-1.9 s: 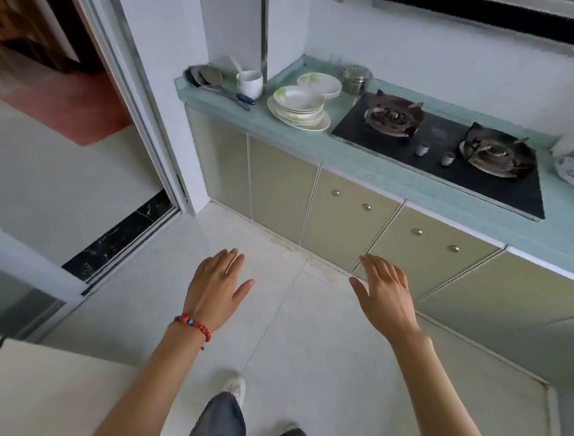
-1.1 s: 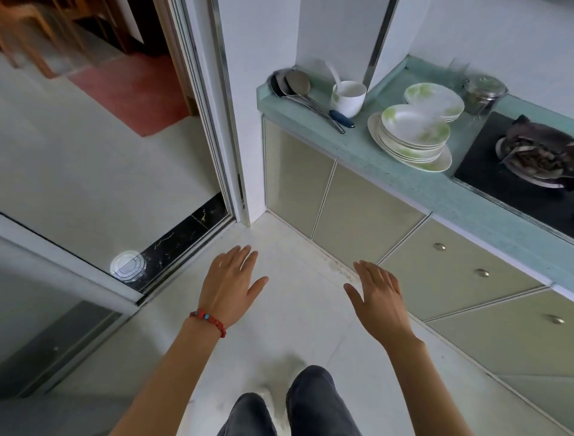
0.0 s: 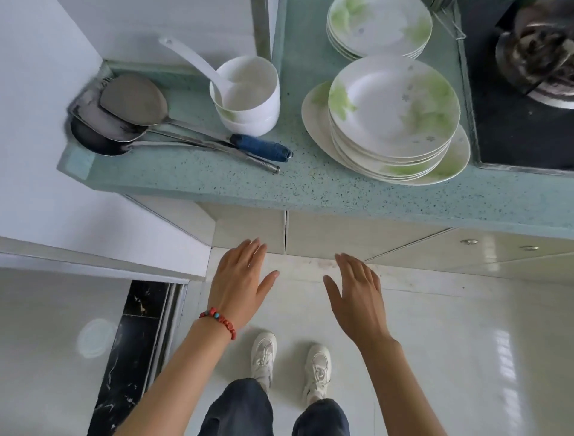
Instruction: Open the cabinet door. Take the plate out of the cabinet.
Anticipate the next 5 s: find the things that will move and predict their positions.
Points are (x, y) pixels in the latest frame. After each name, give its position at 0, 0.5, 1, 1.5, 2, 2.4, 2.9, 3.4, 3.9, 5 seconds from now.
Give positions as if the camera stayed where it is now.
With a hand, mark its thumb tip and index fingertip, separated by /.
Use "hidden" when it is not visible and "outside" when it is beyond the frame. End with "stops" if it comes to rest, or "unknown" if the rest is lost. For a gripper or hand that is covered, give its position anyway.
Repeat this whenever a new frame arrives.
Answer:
olive-green cabinet door: (238, 227) (233, 225) (229, 239) (186, 254) (177, 274) (164, 279) (127, 283) stops
olive-green cabinet door: (350, 236) (363, 237) (359, 246) (380, 273) (391, 290) (400, 299) (426, 304) stops
left hand: (272, 272)/(262, 251) (275, 209)/(274, 199) (261, 245)/(262, 244) (210, 315)/(199, 328) (164, 347)/(157, 341) (126, 364)/(116, 355) (166, 420)/(155, 386) (273, 341)/(257, 328) (292, 280)/(284, 269) (295, 219)/(290, 214)
right hand: (327, 275)/(337, 254) (304, 217)/(307, 209) (305, 249)/(309, 250) (331, 319)/(339, 336) (390, 380)/(390, 399) (420, 410)/(421, 406) outside/(370, 420) (353, 357)/(366, 334) (332, 287)/(342, 275) (330, 223)/(337, 218)

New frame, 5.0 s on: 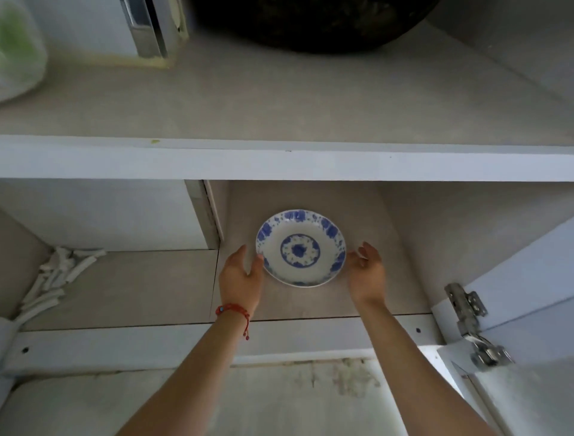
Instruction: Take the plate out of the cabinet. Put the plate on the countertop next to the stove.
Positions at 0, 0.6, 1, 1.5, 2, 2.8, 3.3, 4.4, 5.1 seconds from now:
blue-and-white floral plate: (300, 249) (300, 251) (304, 279) (374, 387) hidden hidden hidden hidden hidden
left hand: (260, 256)/(246, 248) (263, 260)/(266, 246) (260, 281)/(262, 261) (279, 351)/(292, 326) outside/(413, 416) unknown
right hand: (349, 256)/(360, 244) (344, 257)/(332, 257) (355, 282)/(341, 275) (417, 349)/(400, 334) outside unknown

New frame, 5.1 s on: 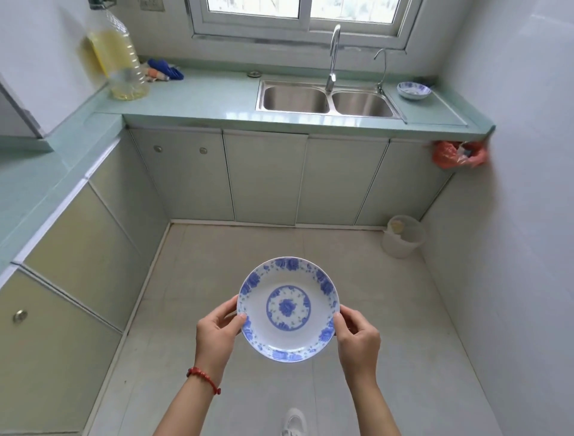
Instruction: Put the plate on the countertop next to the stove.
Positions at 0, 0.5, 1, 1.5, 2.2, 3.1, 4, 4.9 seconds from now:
blue-and-white floral plate: (288, 308) (296, 210) (265, 152) (216, 145) (119, 162) outside outside outside
left hand: (244, 317)/(243, 296) (263, 220)/(262, 202) (238, 165)/(236, 150) (199, 166)/(188, 155) (110, 191)/(92, 177) outside outside outside
right hand: (334, 314)/(331, 306) (329, 213)/(327, 203) (292, 150)/(289, 141) (236, 134)/(232, 128) (134, 145)/(130, 139) (13, 140)/(1, 134) outside outside

